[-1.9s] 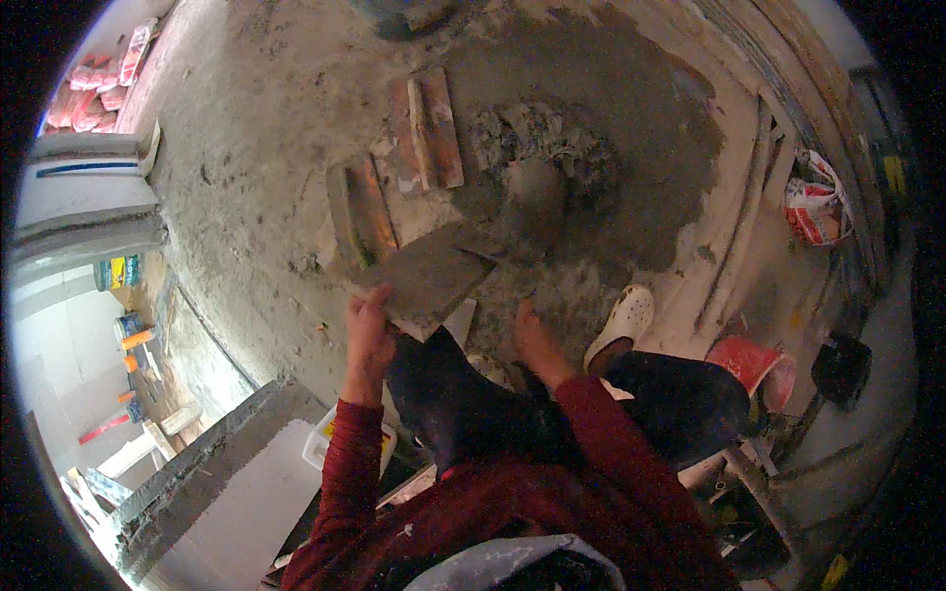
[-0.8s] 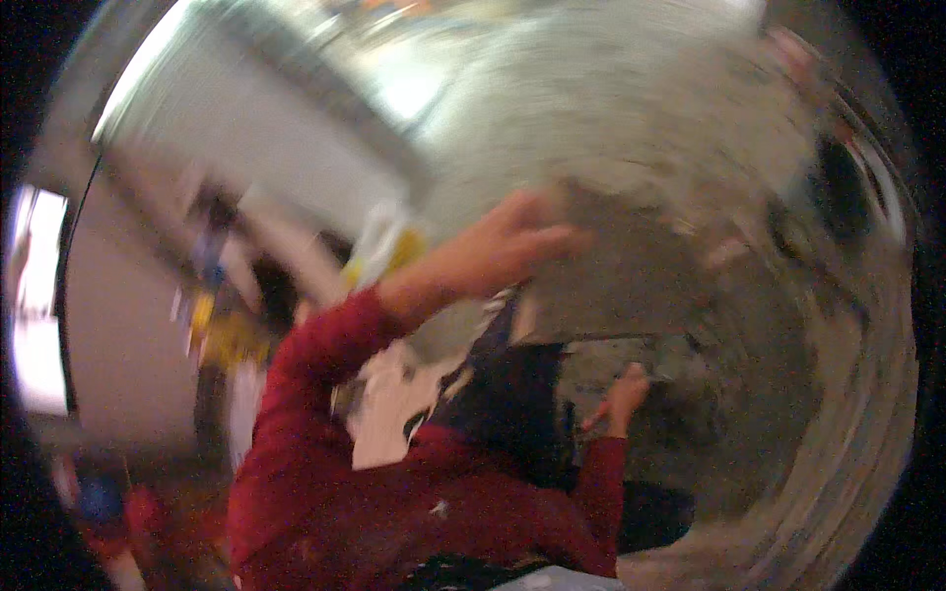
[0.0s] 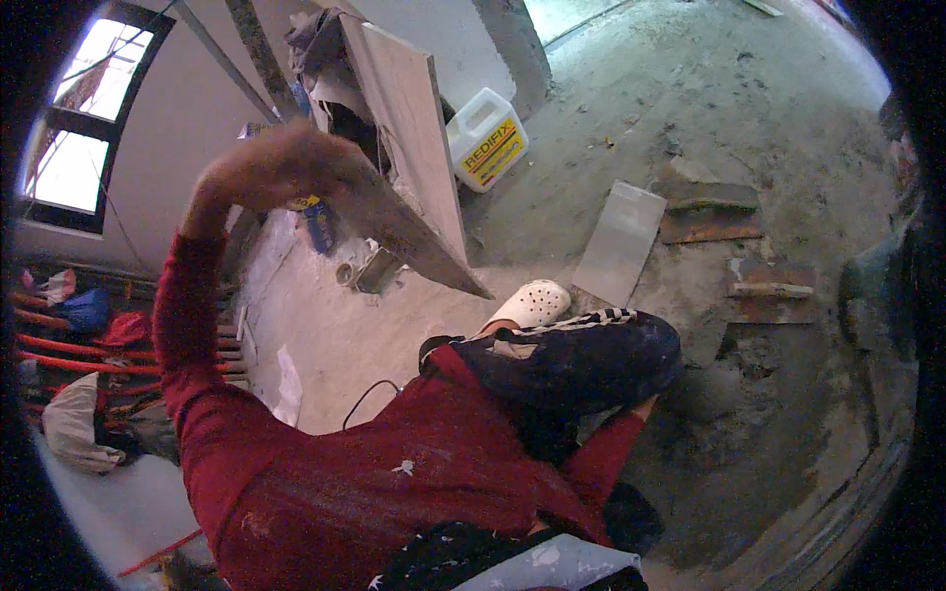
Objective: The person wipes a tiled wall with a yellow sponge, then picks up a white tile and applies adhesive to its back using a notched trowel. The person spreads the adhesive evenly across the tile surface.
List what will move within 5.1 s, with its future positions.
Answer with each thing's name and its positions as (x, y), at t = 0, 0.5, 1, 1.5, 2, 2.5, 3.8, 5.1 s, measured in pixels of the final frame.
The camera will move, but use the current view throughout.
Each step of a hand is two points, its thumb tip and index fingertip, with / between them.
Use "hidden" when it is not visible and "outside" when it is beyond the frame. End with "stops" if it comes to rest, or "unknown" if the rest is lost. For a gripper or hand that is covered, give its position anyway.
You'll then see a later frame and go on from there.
mortar-coated tile: (399, 229) (411, 228) (414, 223) (420, 228) (400, 219) (396, 226) hidden hidden
orange-handled trowel: (694, 347) (697, 349) (694, 353) (687, 361) (706, 521) (666, 535) (728, 546) hidden
left hand: (331, 190)/(355, 183) (379, 209)/(400, 211) (390, 201)/(407, 192) (397, 196)/(400, 172) (400, 191)/(394, 163) (373, 201)/(376, 173) (331, 177)/(339, 197) outside
right hand: (672, 341)/(656, 345) (676, 344)/(660, 348) (677, 341)/(664, 353) (673, 349)/(673, 360) (709, 496)/(713, 509) (684, 517)/(686, 522) (721, 423)/(711, 435) outside

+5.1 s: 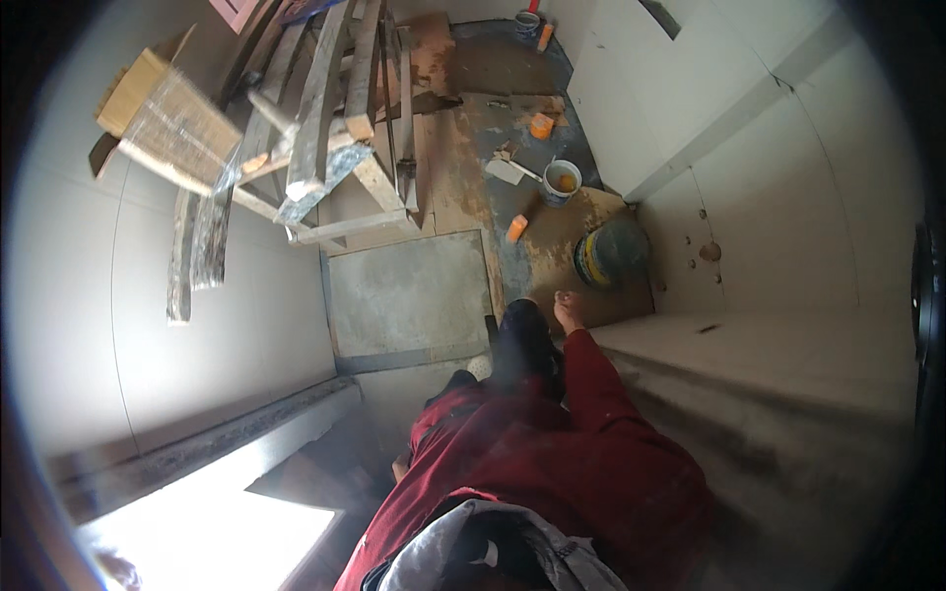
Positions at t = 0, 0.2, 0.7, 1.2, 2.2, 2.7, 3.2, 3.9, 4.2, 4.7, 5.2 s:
pointed trowel with yellow-black handle: (500, 103) (500, 103) (500, 103) (500, 103) (531, 109) (550, 193) (491, 331) (475, 455) (425, 507) (360, 450) (343, 454)
left hand: (415, 453)/(409, 451) (416, 404)/(410, 401) (426, 143)/(421, 146) (488, 112)/(487, 110) (535, 105)/(539, 100) (543, 120)/(543, 126) (585, 198)/(588, 199) (564, 295)/(562, 292) (555, 317)/(559, 312) (546, 487)/(554, 483) (486, 553)/(485, 551)
right hand: (562, 291)/(563, 300) (573, 254)/(575, 263) (579, 156)/(583, 166) (539, 200)/(551, 207) (536, 103)/(524, 110) (549, 178)/(547, 183) (497, 299)/(491, 296) (477, 455)/(470, 448) (434, 515)/(430, 506) (378, 461)/(376, 453) (366, 499)/(363, 498)

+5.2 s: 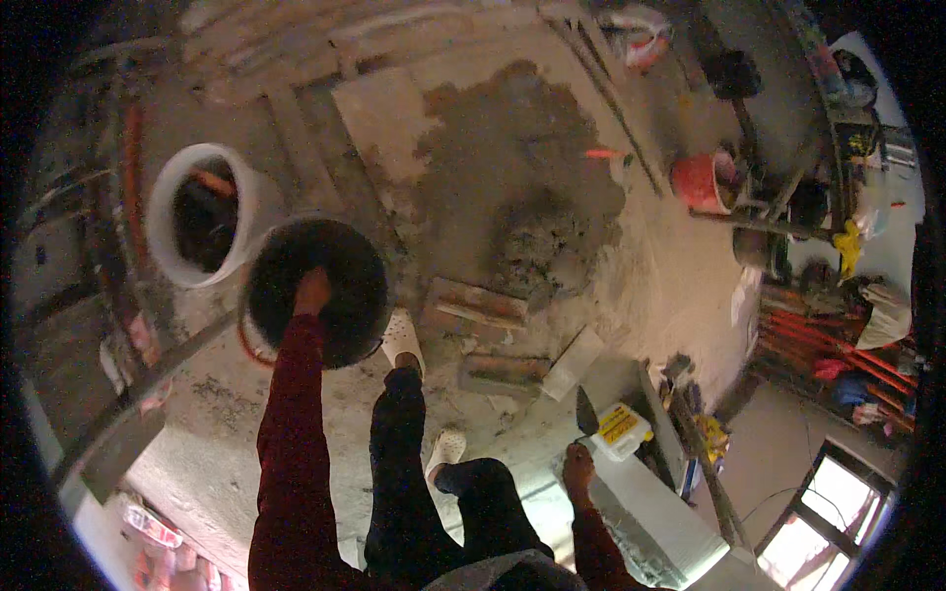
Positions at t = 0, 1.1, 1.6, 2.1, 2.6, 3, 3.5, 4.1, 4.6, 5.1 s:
pointed trowel with yellow-black handle: (585, 426) (666, 278) (635, 245) (623, 213) hidden hidden hidden hidden hidden hidden
left hand: (326, 276)/(327, 268) (315, 308)/(300, 307) (521, 302)/(496, 301) (496, 345)/(483, 351) (471, 308)/(462, 316) (475, 296)/(467, 302) (471, 294)/(465, 299) (471, 292)/(464, 298) (471, 281)/(454, 290) (460, 299)/(447, 311)
right hand: (570, 451)/(573, 445) (676, 293)/(675, 295) (654, 249)/(650, 239) (638, 230)/(632, 224) (479, 226)/(465, 218) (321, 248)/(310, 244) (329, 238)/(317, 231) (313, 233)/(300, 224) (284, 211)/(273, 200) (287, 204)/(281, 204)

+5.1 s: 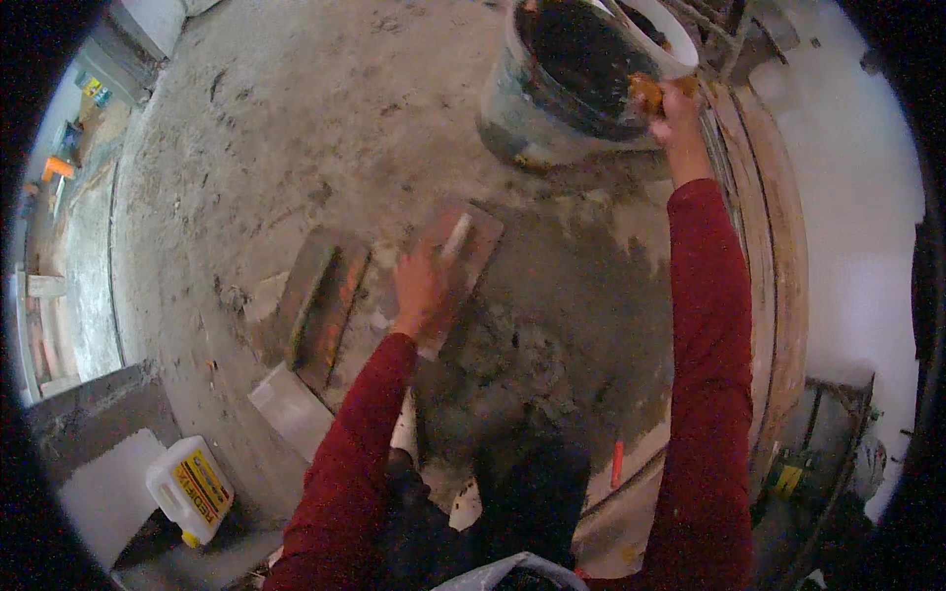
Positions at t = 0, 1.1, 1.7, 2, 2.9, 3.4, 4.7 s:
pointed trowel with yellow-black handle: hidden (518, 451) (518, 451) (515, 450) (507, 446) (510, 471) (462, 451)
yellow sponge: (650, 93) (540, 384) (512, 396) (633, 181) hidden hidden hidden
white tile with ribbed back: (293, 409) (293, 409) (293, 409) (293, 409) (285, 401) (289, 416) (299, 434)
left hand: (438, 260)/(424, 240) (421, 535)/(426, 522) (470, 405)/(466, 412) (379, 399)/(375, 384) (252, 392)/(254, 392) (245, 397)/(253, 394) (246, 415)/(252, 411)
right hand: (655, 71)/(646, 71) (521, 362)/(523, 367) (515, 364)/(505, 368) (595, 211)/(631, 184) (500, 457)/(494, 457) (515, 491)/(522, 481) (461, 457)/(459, 470)

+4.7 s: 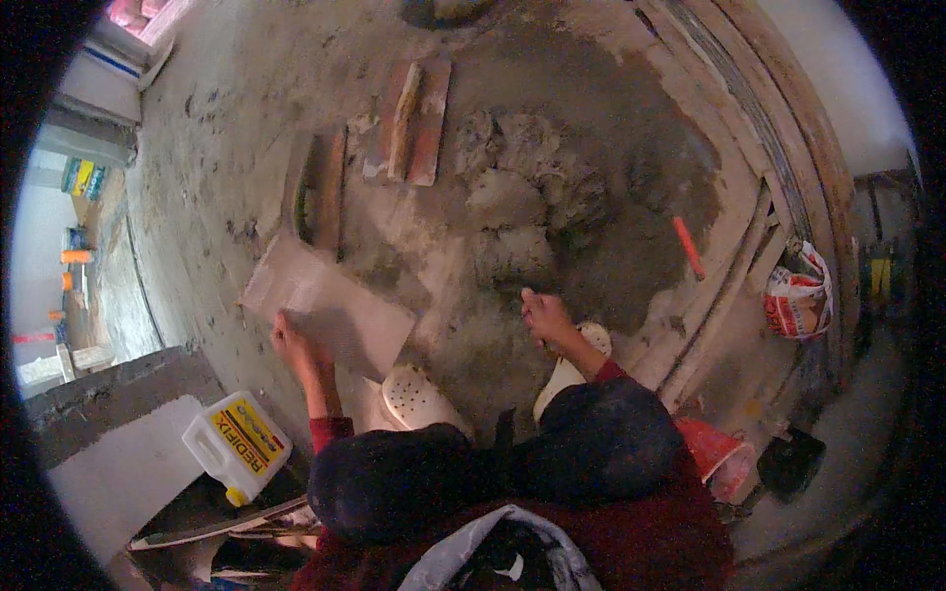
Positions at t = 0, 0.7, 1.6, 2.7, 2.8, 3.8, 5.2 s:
pointed trowel with yellow-black handle: (520, 288) (566, 205) (582, 233) (601, 272) (601, 304) (598, 191) (509, 230)
white tile with ribbed back: (328, 307) (354, 281) (332, 306) (332, 308) (347, 307) (336, 300) (343, 332)
left hand: (276, 317)/(284, 316) (306, 290)/(315, 295) (287, 322)/(300, 322) (285, 322)/(297, 321) (292, 320)/(305, 319) (288, 313)/(299, 312) (295, 343)/(307, 339)
right hand: (523, 299)/(529, 321) (569, 232)/(579, 216) (573, 255)/(580, 248) (596, 286)/(599, 297) (579, 326)/(586, 332) (579, 205)/(591, 204) (500, 241)/(507, 243)

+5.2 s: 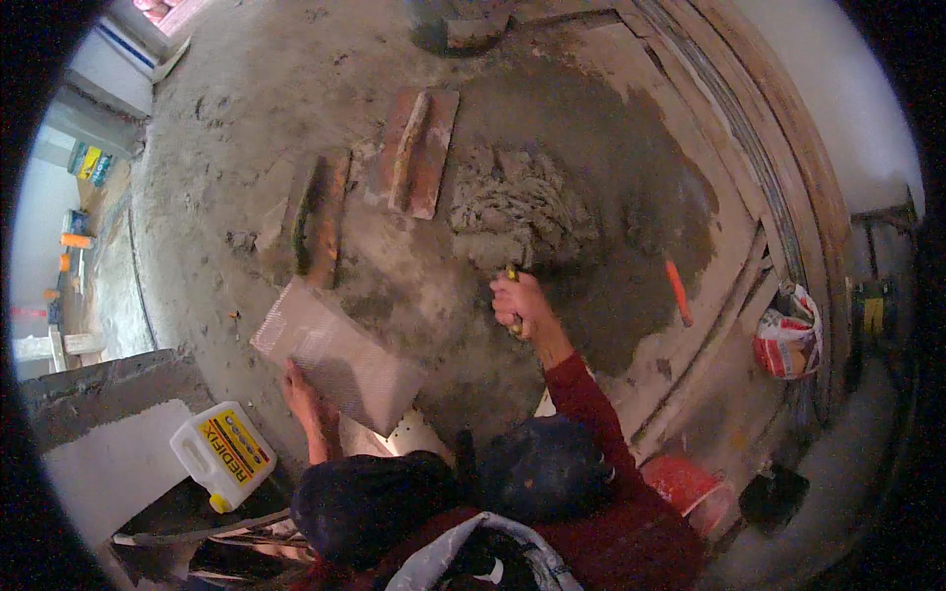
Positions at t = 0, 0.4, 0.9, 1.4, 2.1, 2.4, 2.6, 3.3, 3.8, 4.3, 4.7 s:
pointed trowel with yellow-black handle: (508, 269) (598, 246) (594, 290) (558, 280) (558, 280) (558, 280) (558, 280) (558, 280) (558, 280) (553, 277) (537, 270)
white tile with ribbed back: (338, 356) (357, 337) (373, 324) (380, 308) (375, 374) (382, 365) (403, 300) (344, 347) (320, 359) (370, 364) (366, 369)
left hand: (290, 361)/(302, 356) (304, 343)/(316, 336) (316, 325)/(332, 319) (318, 312)/(335, 302) (280, 458)/(306, 414) (301, 396)/(311, 385) (317, 337)/(331, 334) (273, 429)/(299, 401) (247, 444)/(268, 416) (298, 409)/(324, 398) (299, 410)/(318, 403)
right hand: (499, 279)/(505, 281) (576, 272)/(582, 267) (580, 315)/(592, 299) (543, 289)/(550, 266) (430, 276)/(427, 278) (427, 298)/(433, 254) (352, 394)/(317, 331) (362, 484)/(299, 432) (440, 315)/(432, 273) (545, 283)/(558, 283) (528, 276)/(537, 294)

